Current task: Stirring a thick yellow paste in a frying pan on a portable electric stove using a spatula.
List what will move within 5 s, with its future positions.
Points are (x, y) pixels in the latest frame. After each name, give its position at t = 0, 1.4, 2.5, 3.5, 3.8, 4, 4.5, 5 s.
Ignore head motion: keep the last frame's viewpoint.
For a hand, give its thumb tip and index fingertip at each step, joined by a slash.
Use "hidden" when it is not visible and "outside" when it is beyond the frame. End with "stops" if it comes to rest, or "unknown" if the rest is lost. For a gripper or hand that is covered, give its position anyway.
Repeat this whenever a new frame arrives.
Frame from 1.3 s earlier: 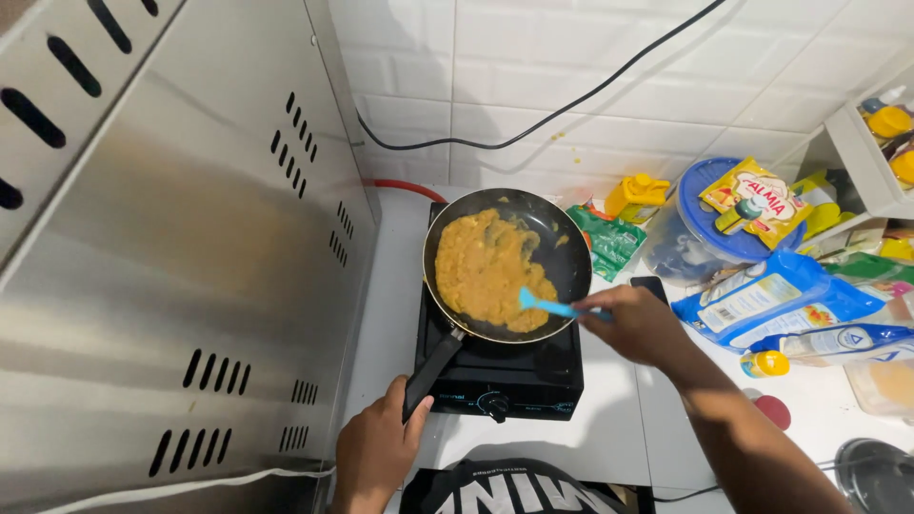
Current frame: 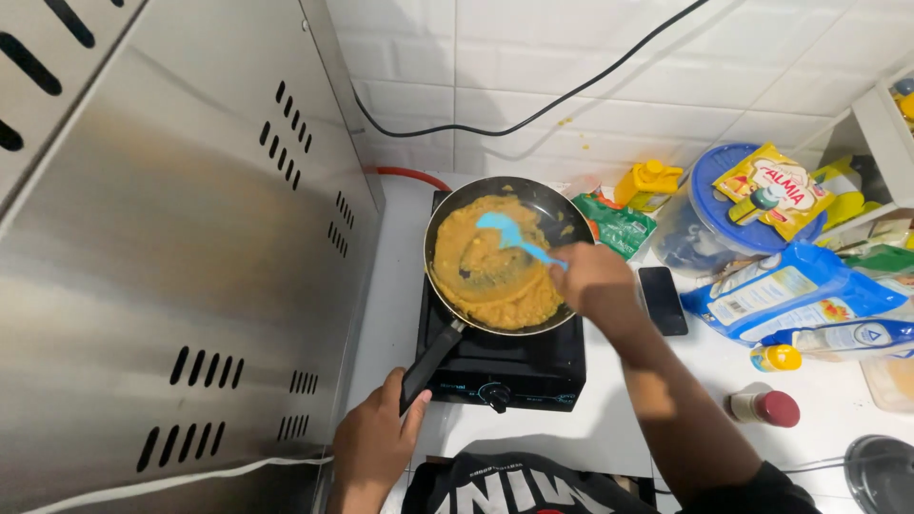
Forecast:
light blue spatula: (523, 241) (491, 271) (586, 223) (594, 266) (585, 229) (580, 203) (590, 210) (601, 277)
right hand: (558, 271)/(552, 266) (528, 255)/(537, 264) (629, 193)/(618, 205) (641, 230)/(614, 253) (636, 202)/(630, 218) (641, 193)/(632, 207) (649, 182)/(620, 191) (655, 255)/(626, 260)

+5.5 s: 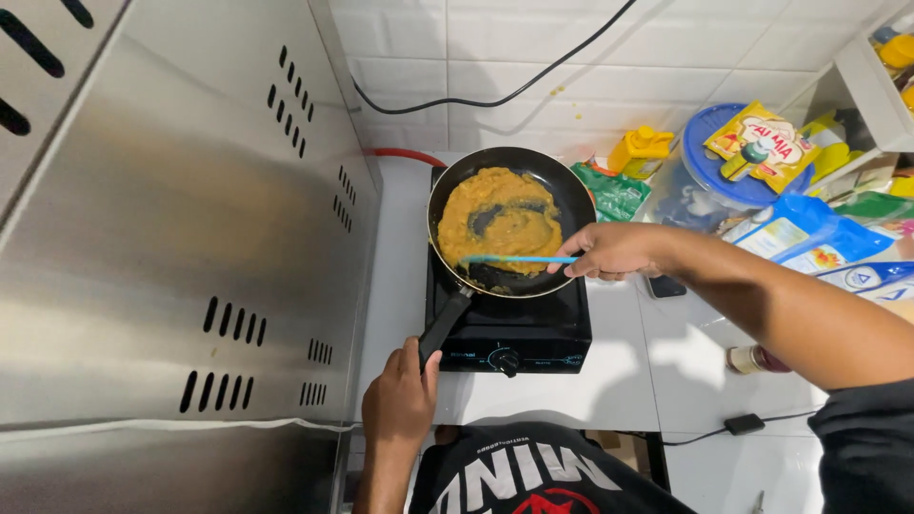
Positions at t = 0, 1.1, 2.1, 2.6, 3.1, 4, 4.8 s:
light blue spatula: (517, 260) (549, 237) (527, 218) (545, 242) (537, 219) (541, 231) (459, 230)
right hand: (567, 270)/(554, 274) (584, 239)/(574, 237) (564, 235)/(553, 235) (583, 248)/(580, 242) (574, 235)/(566, 232) (605, 231)/(565, 227) (500, 181)/(479, 192)

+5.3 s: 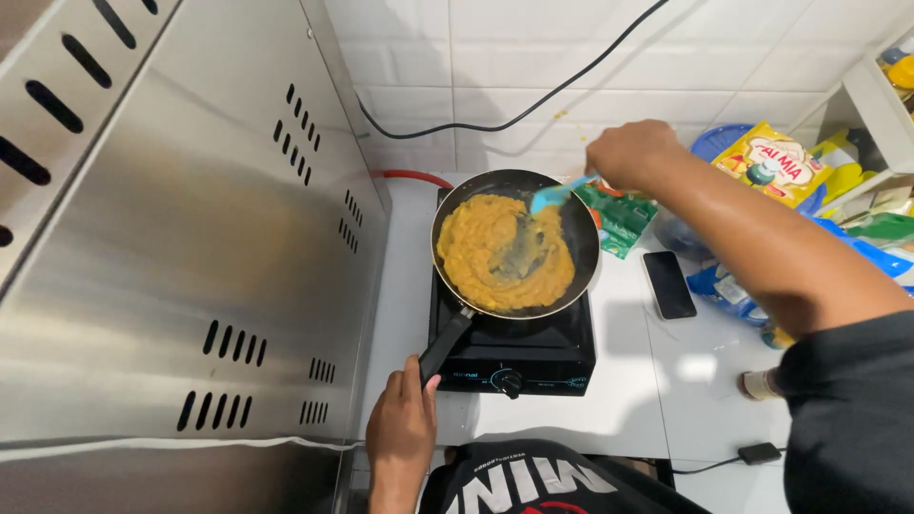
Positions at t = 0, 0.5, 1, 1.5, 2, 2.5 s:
light blue spatula: (563, 191) (529, 289) (518, 270) (548, 259) (591, 262) (659, 346)
left hand: (438, 381)/(417, 359) (439, 380)/(419, 358) (440, 379)/(420, 358) (439, 381)/(420, 358) (447, 381)/(416, 355) (535, 458)/(495, 430)
right hand: (627, 165)/(584, 173) (564, 296)/(554, 296) (548, 274)/(539, 270) (582, 271)/(573, 268) (603, 314)/(612, 274) outside

